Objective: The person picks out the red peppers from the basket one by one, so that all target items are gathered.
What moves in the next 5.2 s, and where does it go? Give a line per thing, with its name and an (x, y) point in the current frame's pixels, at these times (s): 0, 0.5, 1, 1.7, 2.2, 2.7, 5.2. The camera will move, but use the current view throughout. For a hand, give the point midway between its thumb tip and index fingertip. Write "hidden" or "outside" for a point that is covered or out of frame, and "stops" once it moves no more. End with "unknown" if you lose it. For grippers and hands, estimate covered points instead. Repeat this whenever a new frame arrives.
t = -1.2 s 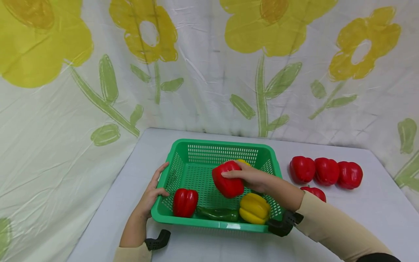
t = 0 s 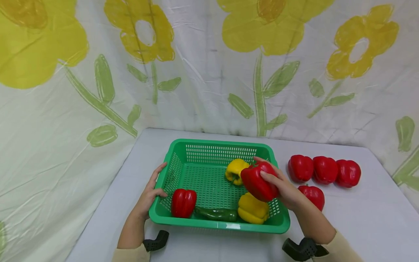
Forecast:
red bell pepper: (259, 182) (278, 185) (304, 188) (337, 195) (345, 197) (342, 202) (337, 205)
right hand: (253, 168) (276, 169) (306, 172) (341, 180) (351, 183) (348, 187) (348, 170)

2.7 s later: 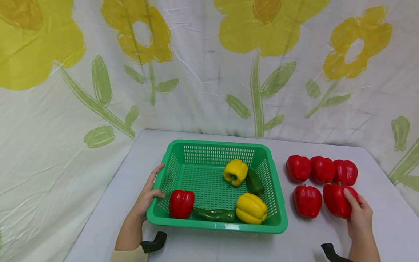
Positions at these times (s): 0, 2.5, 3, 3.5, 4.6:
right hand: (345, 187) (344, 170) (307, 160) (281, 156) (239, 159)

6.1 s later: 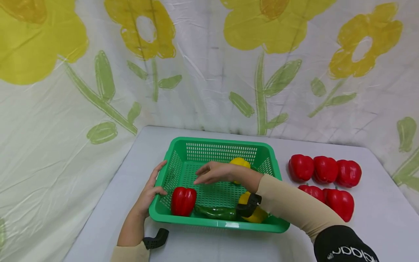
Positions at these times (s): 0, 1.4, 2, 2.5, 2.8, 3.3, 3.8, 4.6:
red bell pepper: (183, 201) (182, 202) (181, 201) (181, 201) (181, 200) (188, 191) (196, 187) (216, 183)
right hand: (194, 178) (184, 195) (182, 195) (176, 201) (178, 197) (185, 188) (194, 183) (215, 179)

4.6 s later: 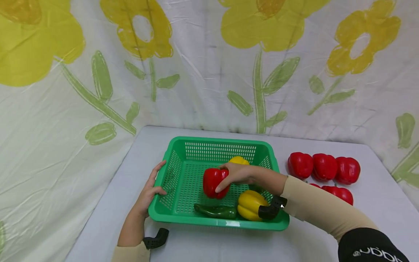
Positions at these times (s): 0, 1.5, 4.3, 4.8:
red bell pepper: (215, 183) (270, 181) hidden hidden
right hand: (214, 178) (267, 177) unknown

